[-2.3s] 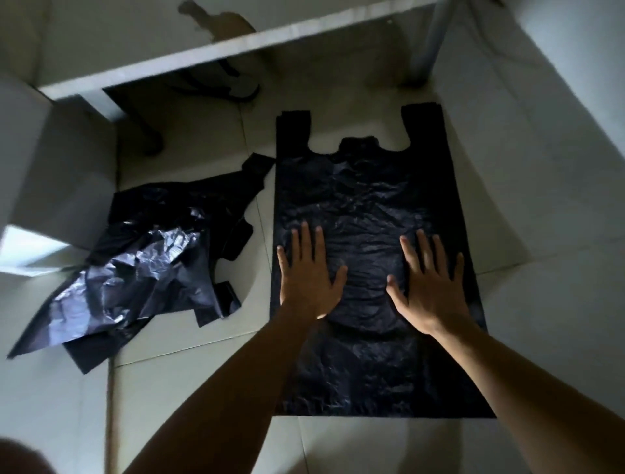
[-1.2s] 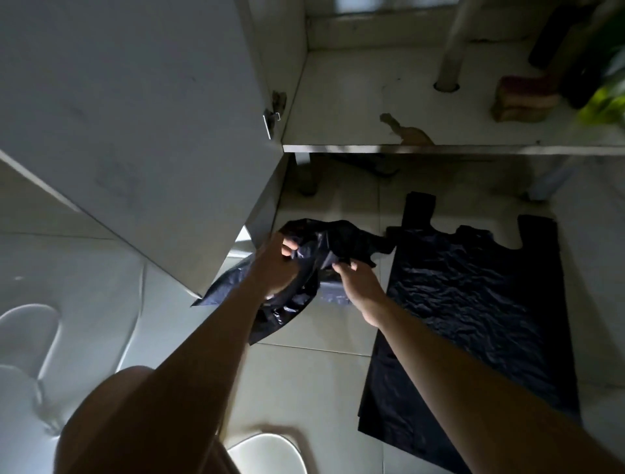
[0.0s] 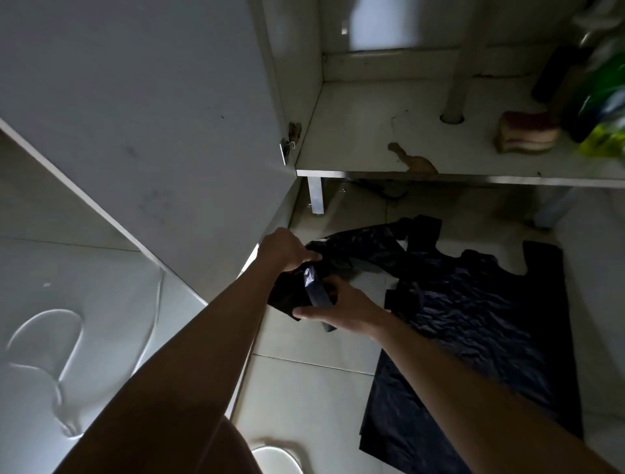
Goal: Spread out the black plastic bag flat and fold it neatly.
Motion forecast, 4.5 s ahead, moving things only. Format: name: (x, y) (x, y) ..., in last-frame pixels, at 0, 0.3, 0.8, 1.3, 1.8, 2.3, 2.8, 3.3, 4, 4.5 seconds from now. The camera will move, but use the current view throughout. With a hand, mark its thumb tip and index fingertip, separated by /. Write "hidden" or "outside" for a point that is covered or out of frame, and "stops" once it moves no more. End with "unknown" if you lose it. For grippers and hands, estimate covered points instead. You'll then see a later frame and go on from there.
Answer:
black plastic bag: (327, 269) (350, 283) (472, 191) (530, 181) (593, 220) outside outside outside outside (525, 326)
black plastic bag: (291, 288) (279, 288) (294, 217) (294, 264) (341, 285) stops
left hand: (323, 255)/(298, 262) (313, 254)/(298, 255) (261, 163)/(262, 156) (331, 234)/(317, 196) (574, 87)/(547, 88) (592, 24)/(557, 10) (533, 131)/(523, 124) outside (498, 281)/(478, 244) (451, 362)/(430, 335)
right hand: (299, 312)/(316, 295) (359, 274)/(360, 286) (519, 107)/(514, 128) (535, 77)/(537, 73) (603, 156)/(611, 134) outside outside outside outside outside/(624, 435)

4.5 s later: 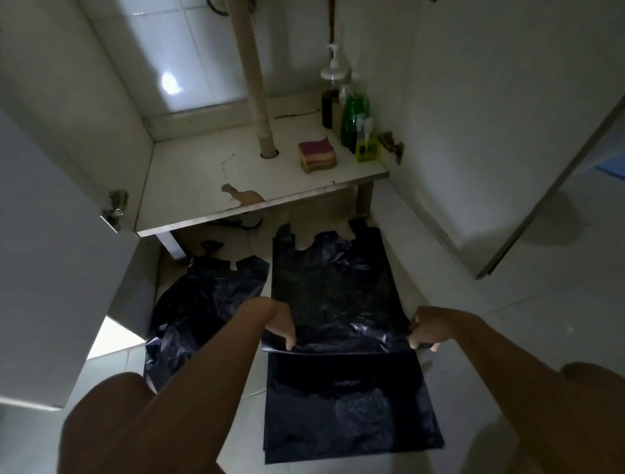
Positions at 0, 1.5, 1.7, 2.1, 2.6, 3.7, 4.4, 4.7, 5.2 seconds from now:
black plastic bag: (334, 298) (338, 349) (337, 347) (336, 345) (334, 339) (335, 331) stops
black plastic bag: (200, 313) (200, 313) (200, 313) (200, 313) (200, 313) (204, 323) (186, 295) (227, 221) (297, 164)
left hand: (294, 348)/(282, 335) (315, 347)/(302, 323) (318, 341)/(301, 315) (320, 323)/(302, 299) (317, 325)/(299, 301) (179, 373)/(161, 359) (184, 252)/(188, 259) (210, 162)/(203, 176) (207, 98)/(204, 106)
right hand: (416, 346)/(417, 344) (365, 358)/(371, 334) (356, 349)/(360, 320) (351, 329)/(359, 303) (352, 330)/(356, 303) (226, 403)/(215, 359) (207, 260)/(216, 269) (233, 132)/(233, 156) (351, 62)/(351, 75)

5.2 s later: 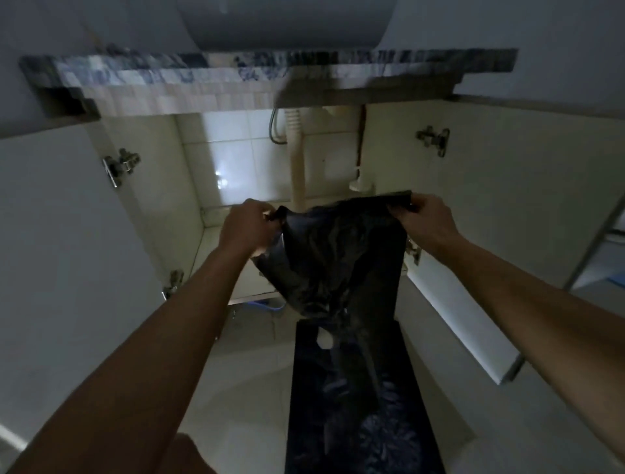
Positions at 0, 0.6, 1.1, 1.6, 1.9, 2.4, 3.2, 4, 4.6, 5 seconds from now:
black plastic bag: (342, 269) (346, 285) (353, 284) (366, 257) (376, 304) (360, 375) (359, 430) (355, 457) stops
left hand: (281, 218)/(276, 222) (291, 221)/(286, 218) (298, 197)/(294, 188) (315, 178)/(311, 174) (311, 313)/(306, 309) (308, 415)/(303, 408) outside (338, 415)/(318, 387) (338, 378)/(316, 355) (336, 377)/(316, 357)
right hand: (387, 204)/(387, 211) (426, 243)/(427, 236) (429, 214)/(436, 212) (455, 198)/(458, 197) (479, 331)/(473, 327) (445, 426)/(454, 425) outside (378, 441)/(387, 408) (375, 399)/(385, 376) (374, 401)/(386, 373)

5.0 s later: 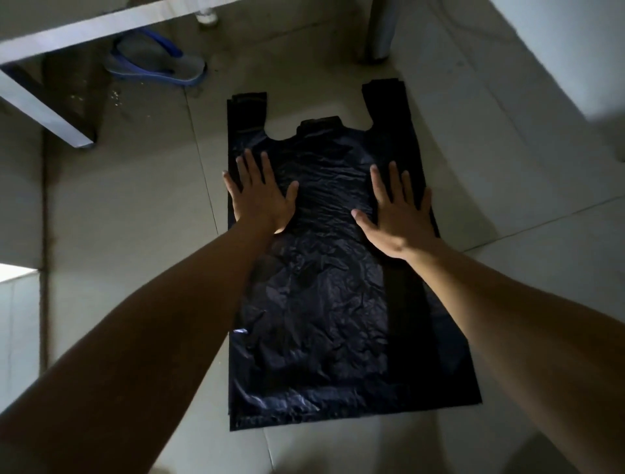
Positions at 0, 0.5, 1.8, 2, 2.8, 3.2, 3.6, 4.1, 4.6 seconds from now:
black plastic bag: (334, 269) (335, 259) (342, 325) (345, 321) (328, 245) (320, 207) stops
left hand: (297, 182)/(263, 155) (340, 421)/(322, 345) (304, 433)/(293, 386) (272, 367)/(262, 344) (226, 197)/(232, 171) (232, 129)/(230, 121) (309, 216)/(290, 190) (326, 231)/(302, 198) (336, 229)/(308, 196)
right hand: (356, 209)/(377, 167) (379, 411)/(369, 340) (435, 389)/(443, 375) (445, 329)/(436, 300) (423, 169)/(413, 153) (385, 116)/(388, 100) (362, 205)/(365, 173) (387, 226)/(411, 198) (404, 237)/(423, 243)

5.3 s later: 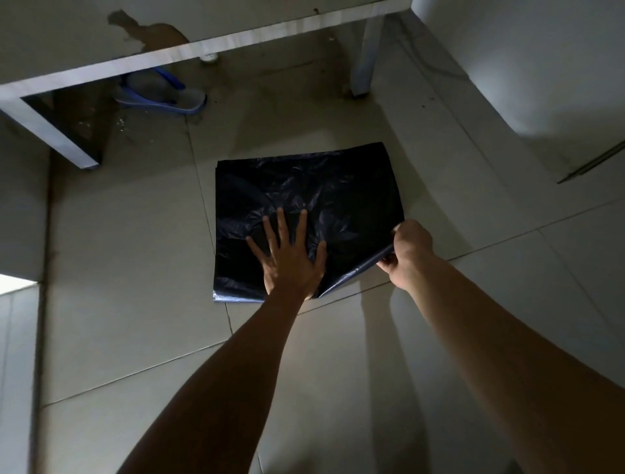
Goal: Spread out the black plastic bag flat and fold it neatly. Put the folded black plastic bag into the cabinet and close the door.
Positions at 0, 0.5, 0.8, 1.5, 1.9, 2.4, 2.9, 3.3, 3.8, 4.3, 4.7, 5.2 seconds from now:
black plastic bag: (308, 217) (272, 211) (253, 222) (246, 240) (246, 236) outside outside outside outside stops
light wood cabinet door: (542, 68) (542, 68) (542, 68) (542, 68) (542, 68) (542, 68) (542, 68) (542, 68) (542, 68) (542, 68) outside outside
left hand: (321, 241)/(299, 212) (294, 238)/(289, 213) (216, 230)/(225, 234) (245, 256)/(202, 239) (232, 257)/(227, 276) outside outside outside/(23, 4) outside unknown
right hand: (394, 234)/(384, 226) (318, 204)/(304, 187) (220, 249)/(233, 234) (275, 254)/(290, 255) (274, 245)/(269, 239) outside outside outside outside unknown

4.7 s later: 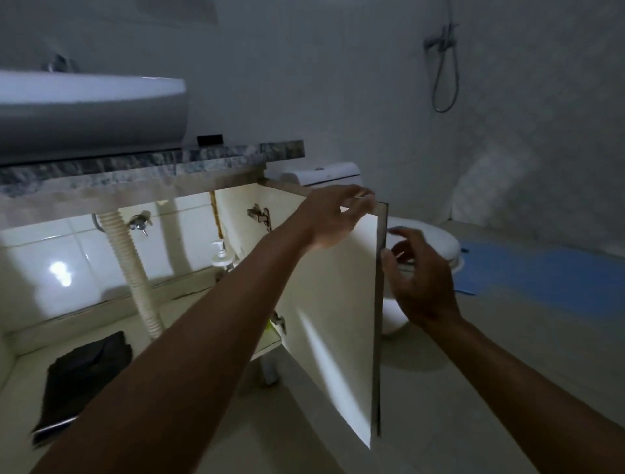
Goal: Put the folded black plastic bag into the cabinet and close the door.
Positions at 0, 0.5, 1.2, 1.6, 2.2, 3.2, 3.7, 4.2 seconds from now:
light wood cabinet door: (332, 293) (290, 331) (211, 279) (204, 271) outside stops
light wood cabinet door: outside outside outside outside outside outside (16, 386) (10, 375)
left hand: (372, 197)/(374, 193) (285, 229)/(290, 213) (102, 263)/(63, 213) (121, 263)/(80, 225) outside outside (18, 281)/outside (48, 259)/(9, 221)
right hand: (382, 250)/(388, 233) (271, 297)/(281, 261) (148, 335)/(142, 279) (147, 325)/(143, 273) outside outside (77, 339)/(87, 324) (93, 327)/(96, 291)

